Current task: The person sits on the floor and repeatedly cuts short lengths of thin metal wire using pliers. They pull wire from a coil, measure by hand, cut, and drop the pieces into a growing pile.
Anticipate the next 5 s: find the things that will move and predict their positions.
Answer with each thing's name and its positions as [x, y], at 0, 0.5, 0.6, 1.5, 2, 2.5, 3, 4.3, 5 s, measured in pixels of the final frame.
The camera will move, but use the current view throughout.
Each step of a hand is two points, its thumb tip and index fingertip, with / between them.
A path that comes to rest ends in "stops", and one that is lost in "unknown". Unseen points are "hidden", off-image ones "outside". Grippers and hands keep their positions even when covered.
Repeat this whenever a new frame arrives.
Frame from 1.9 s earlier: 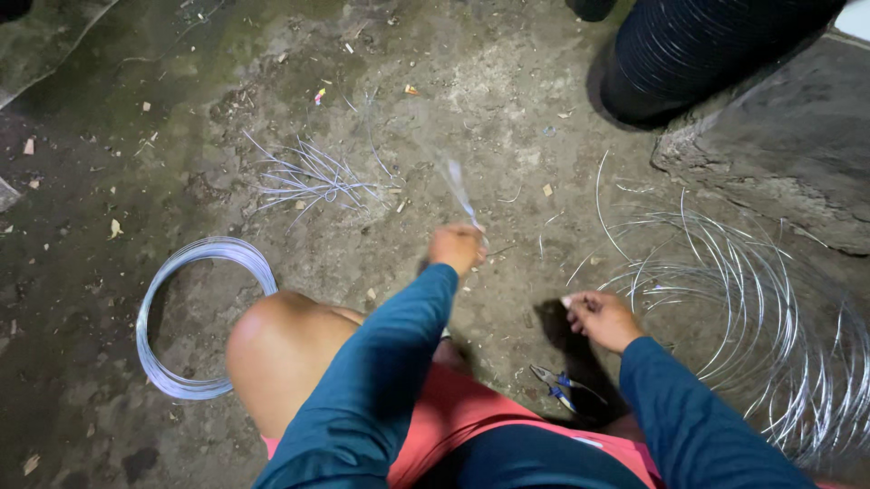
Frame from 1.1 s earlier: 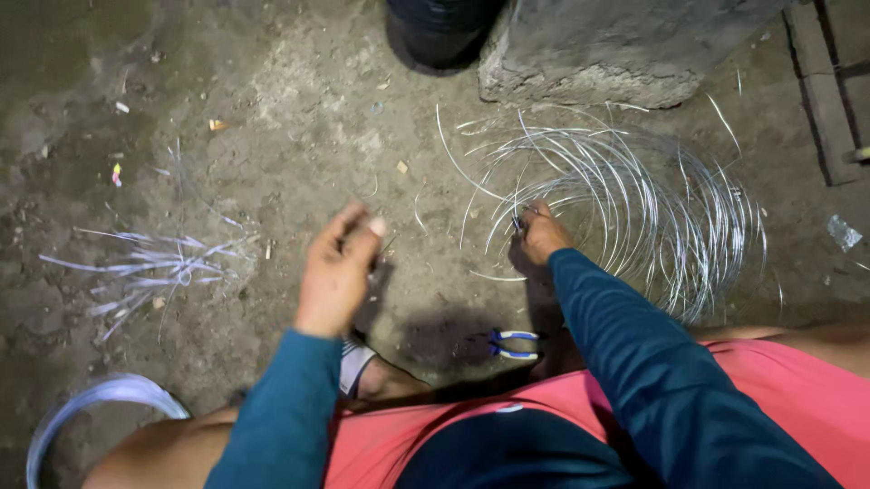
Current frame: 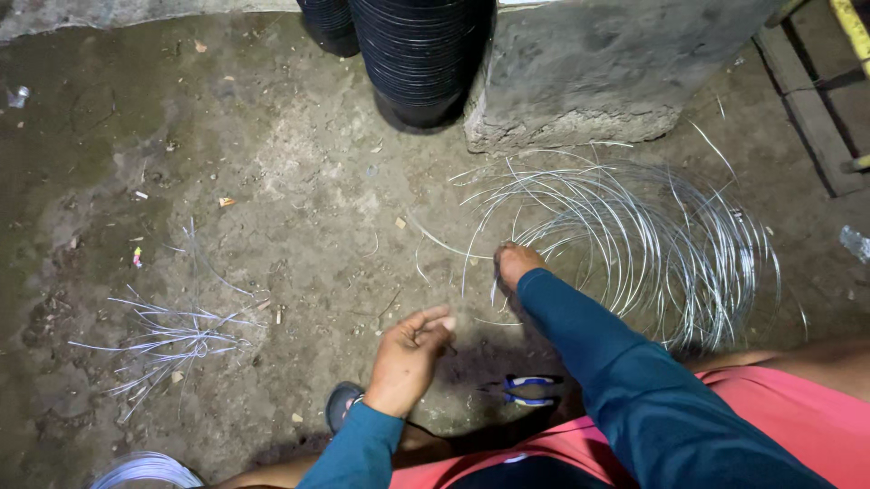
thin silver wire strand: [459, 253] [459, 249] [452, 254] [281, 306] [386, 254] [410, 259] [468, 287] [396, 332] [439, 272]
left hand: [451, 328]/[453, 312] [455, 324]/[455, 309] [445, 319]/[443, 304] [222, 277]/[221, 258] [375, 271]/[389, 249] [411, 279]/[425, 265] [458, 305]/[470, 295] [262, 306]/[286, 297] [296, 286]/[281, 264]
right hand: [507, 270]/[503, 264] [499, 278]/[497, 273] [487, 277]/[486, 273] [502, 294]/[504, 276] [490, 325]/[474, 297] [466, 369]/[458, 354] [484, 274]/[480, 254] [507, 336]/[505, 325] [512, 301]/[512, 301]

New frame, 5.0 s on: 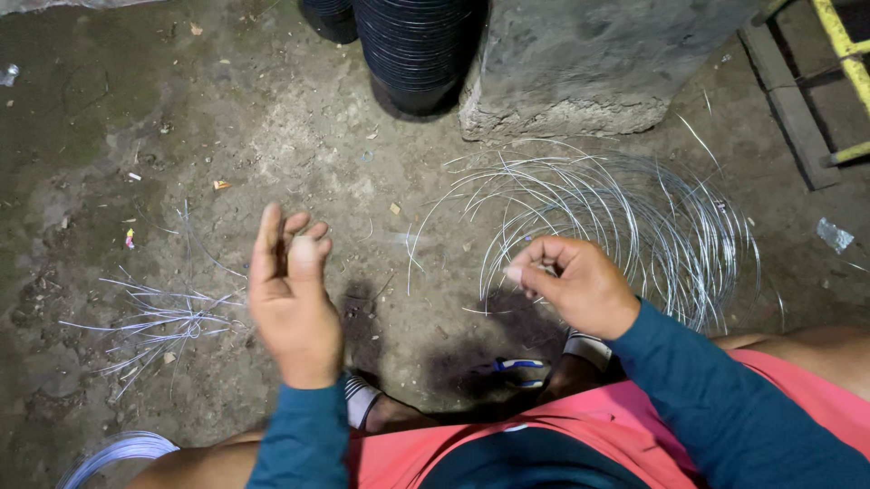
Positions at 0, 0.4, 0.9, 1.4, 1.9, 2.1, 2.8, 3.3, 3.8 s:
thin silver wire strand: [442, 247] [454, 269] [466, 293] [465, 297] [474, 304] [471, 303] [481, 315] stops
left hand: [305, 250]/[291, 228] [479, 297]/[465, 277] [474, 293]/[480, 287] [476, 293]/[483, 290] [483, 303]/[485, 314] [480, 305]/[483, 316] [485, 320]/[488, 337] [484, 319]/[479, 315] [483, 327]/[489, 340]
right hand: [512, 275]/[513, 277] [499, 282]/[501, 285] [497, 295]/[489, 297] [498, 295]/[494, 302] [503, 316]/[504, 308] [508, 318]/[498, 302] [510, 339]/[503, 321] [510, 313]/[507, 318] [507, 349]/[501, 332]

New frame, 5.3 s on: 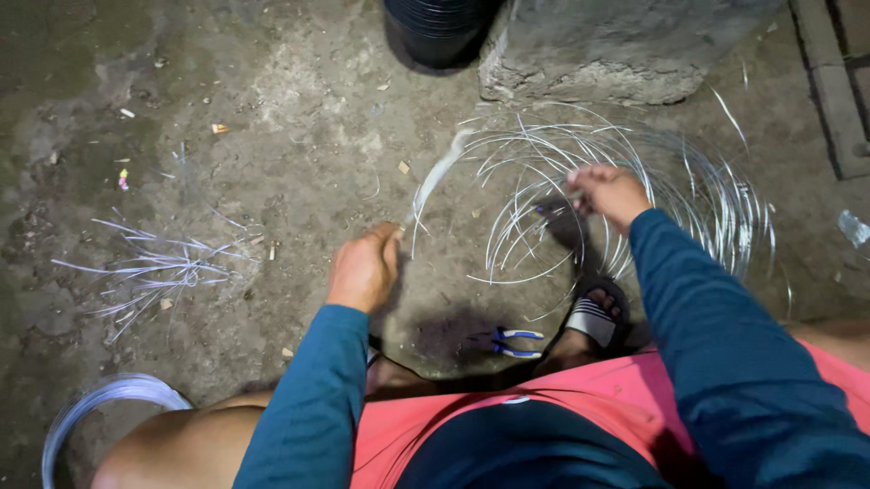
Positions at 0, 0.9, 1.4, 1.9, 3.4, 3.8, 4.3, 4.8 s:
thin silver wire strand: [427, 193] [374, 217] stops
thin silver wire strand: [544, 204] [529, 173] [335, 253] [396, 209] [465, 245] [449, 249] [422, 269] [408, 276]
left hand: [396, 236]/[397, 230] [451, 256]/[439, 242] [287, 218]/[291, 202] [373, 225]/[385, 205] [456, 246]/[469, 237] [429, 226]/[446, 220] [376, 214]/[399, 209] [237, 230]/[263, 233]
right hand: [572, 178]/[571, 184] [545, 198]/[540, 192] [517, 251]/[525, 245] [512, 249]/[507, 215] [475, 260]/[472, 213] [465, 278]/[455, 244] [450, 298]/[444, 299] [518, 289]/[520, 279]

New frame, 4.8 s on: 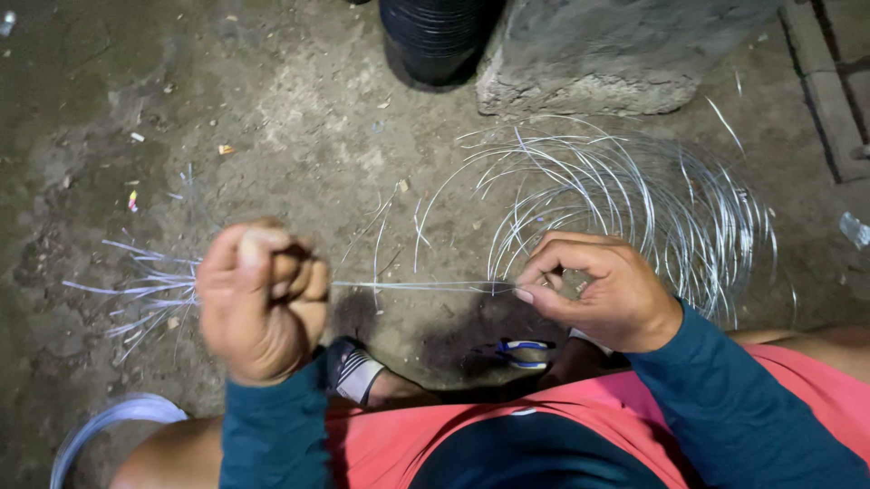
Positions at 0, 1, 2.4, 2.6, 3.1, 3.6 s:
thin silver wire strand: [415, 285] [438, 210] [493, 274] [495, 278] [494, 289] [502, 284]
left hand: [250, 246]/[275, 248] [311, 220]/[288, 196] [485, 269]/[489, 265] [486, 276]/[488, 275] [493, 287]/[492, 299] [495, 293]/[491, 288]
right hand: [522, 295]/[523, 285] [530, 250]/[533, 253] [509, 275]/[505, 283] [508, 279]/[505, 285] [515, 309]/[510, 294] [520, 285]/[513, 292]

